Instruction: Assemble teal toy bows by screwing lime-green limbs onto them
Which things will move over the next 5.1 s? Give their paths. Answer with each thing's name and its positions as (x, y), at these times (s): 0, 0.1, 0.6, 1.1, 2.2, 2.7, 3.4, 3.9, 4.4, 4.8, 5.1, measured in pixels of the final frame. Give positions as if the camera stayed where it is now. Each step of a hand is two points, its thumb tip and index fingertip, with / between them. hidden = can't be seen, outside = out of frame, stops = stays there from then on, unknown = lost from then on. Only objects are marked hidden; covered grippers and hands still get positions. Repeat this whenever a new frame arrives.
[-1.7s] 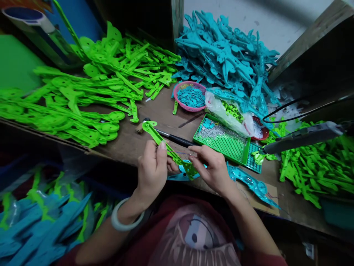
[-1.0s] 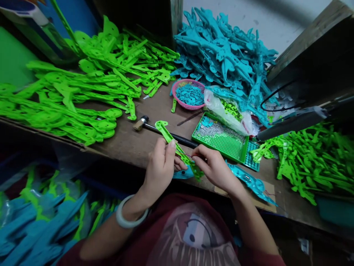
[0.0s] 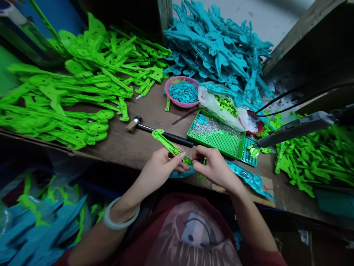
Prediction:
lime-green limb half with wire channel: (174, 150) (176, 150) (178, 154) (175, 153) (167, 159) (157, 157) (161, 153) (165, 157) stops
left hand: (188, 154)/(183, 155) (189, 154)/(184, 156) (189, 154)/(185, 157) (189, 155)/(184, 158) (189, 174)/(186, 171) (177, 161)/(171, 158) (166, 155)/(159, 151) (165, 161)/(162, 152) (169, 166)/(169, 166) (172, 167)/(173, 168) (171, 167)/(174, 167)
right hand: (195, 163)/(196, 166) (195, 164)/(195, 166) (193, 163)/(196, 165) (194, 165)/(196, 169) (194, 173)/(191, 178) (196, 167)/(191, 166) (189, 165)/(188, 169) (188, 172)/(187, 174) (188, 175)/(187, 176) (190, 171)/(189, 172) (191, 166)/(192, 170)

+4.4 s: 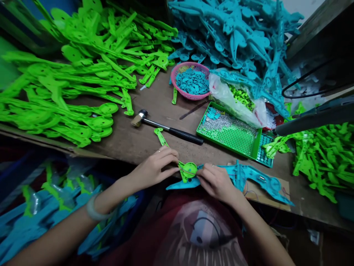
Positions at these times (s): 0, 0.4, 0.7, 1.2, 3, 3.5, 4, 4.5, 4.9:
lime-green limb half with wire channel: (174, 156) (177, 158) (177, 157) (177, 158) (179, 154) (177, 147) (178, 147) stops
teal toy bow body: (232, 172) (232, 172) (232, 172) (232, 172) (232, 172) (232, 172) (238, 167) (225, 164) (223, 164)
small hammer with black handle: (165, 129) (165, 129) (165, 129) (165, 129) (165, 126) (156, 110) (159, 111) stops
left hand: (178, 166)/(178, 165) (182, 167)/(182, 167) (181, 166)/(183, 167) (186, 177)/(187, 170) (206, 179)/(199, 167) (200, 174)/(195, 162) (201, 171)/(199, 160) (202, 171)/(198, 161) (202, 171)/(203, 165)
right hand: (199, 176)/(197, 176) (201, 171)/(199, 172) (202, 166)/(203, 170) (202, 168)/(204, 172) (182, 131)/(180, 127) (163, 106)/(171, 111) (210, 168)/(206, 157) (209, 166)/(204, 167) (211, 166)/(206, 166)

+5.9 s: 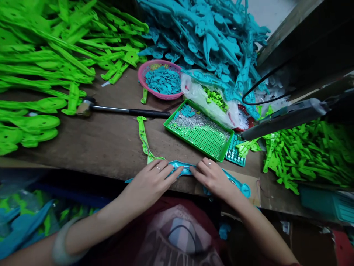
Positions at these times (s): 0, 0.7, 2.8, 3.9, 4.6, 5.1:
lime-green limb half with wire channel: (147, 150) (146, 155) (146, 155) (146, 159) (155, 165) (163, 165)
teal toy bow body: (191, 170) (197, 173) (160, 186) stops
clear plastic blade insert: hidden hidden (253, 220) (130, 159) (133, 166) (133, 166)
left hand: (170, 176)/(180, 169) (180, 173)/(189, 169) (222, 256)/(236, 214) (139, 168)/(136, 169) (106, 134)/(110, 141) (96, 148)/(106, 155)
right hand: (195, 174)/(190, 170) (198, 174)/(196, 172) (295, 228)/(273, 214) (143, 197)/(142, 163) (146, 179)/(138, 151) (80, 67)/(85, 59)

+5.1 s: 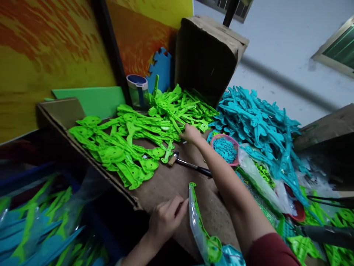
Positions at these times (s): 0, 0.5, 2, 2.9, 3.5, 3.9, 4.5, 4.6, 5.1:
clear plastic blade insert: (196, 225) (196, 225) hidden (202, 219) (200, 213) (198, 211) (194, 213) (194, 211) (197, 225)
lime-green limb cover half: hidden (187, 135) (201, 182) (213, 210) (208, 211) (206, 216) (201, 219) (202, 217) (202, 224)
grey electric screwdriver: (329, 236) (329, 236) (329, 236) (329, 236) (329, 236) (329, 236) (329, 236) (329, 236) (332, 225)
left hand: (184, 201)/(182, 207) (188, 201)/(185, 207) (222, 200)/(227, 193) (196, 224)/(195, 208) outside/(221, 252) outside/(218, 254) outside/(213, 254) outside/(216, 252) (253, 208)/(251, 199)
right hand: (182, 133)/(185, 128) (188, 134)/(191, 133) (219, 247)/(221, 216) (213, 264)/(216, 236) (215, 263)/(214, 236) (213, 169)/(210, 192) (209, 213)/(207, 230) (276, 257)/(253, 251) (320, 230)/(316, 218)

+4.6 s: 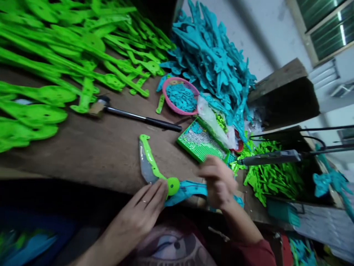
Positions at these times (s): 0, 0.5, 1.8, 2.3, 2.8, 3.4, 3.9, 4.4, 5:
clear plastic blade insert: (146, 167) (150, 178) (157, 170) (158, 168) (159, 170) (162, 172) (162, 174) (162, 172) (163, 169)
lime-green limb cover half: (156, 170) (157, 175) (168, 173) (168, 172) (169, 173) (170, 172) (166, 167) (171, 173) (171, 170)
grey electric screwdriver: (271, 158) (261, 153) (245, 178) (251, 170) (256, 162) (235, 136) (213, 160) (228, 144) (236, 136)
left hand: (159, 210)/(168, 192) (207, 153)/(207, 147) (174, 197)/(184, 188) (172, 195)/(184, 188) (174, 200)/(186, 193) (177, 202)/(186, 193) (179, 204)/(182, 203) (175, 207)/(186, 198) (178, 203)/(189, 192)
right hand: (215, 181)/(198, 182) (250, 156)/(250, 149) (243, 186)/(237, 167) unknown

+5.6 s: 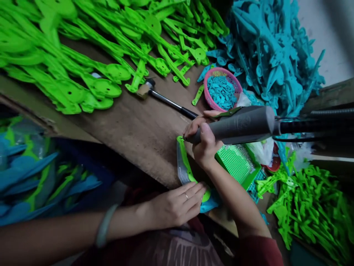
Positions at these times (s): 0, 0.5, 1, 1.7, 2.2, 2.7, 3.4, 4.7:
teal toy bow body: (212, 202) (212, 202) (195, 179) (187, 171) (189, 170) (190, 170) (184, 171) (238, 215)
lime-green limb cover half: (189, 170) (190, 172) (196, 175) (196, 175) (196, 175) (196, 175) (196, 175) hidden
grey electric screwdriver: (232, 127) (230, 132) (352, 230) outside stops
left hand: (197, 207)/(203, 199) (193, 204)/(201, 197) (218, 223)/(227, 206) (212, 214)/(215, 194) (219, 208)/(229, 195) (221, 208)/(220, 199) (221, 210)/(220, 201) outside
right hand: (200, 124)/(197, 111) (196, 127)/(196, 118) (316, 201)/(315, 195) (281, 248)/(274, 237) outside (249, 219)/(242, 208) (244, 219)/(239, 200) outside

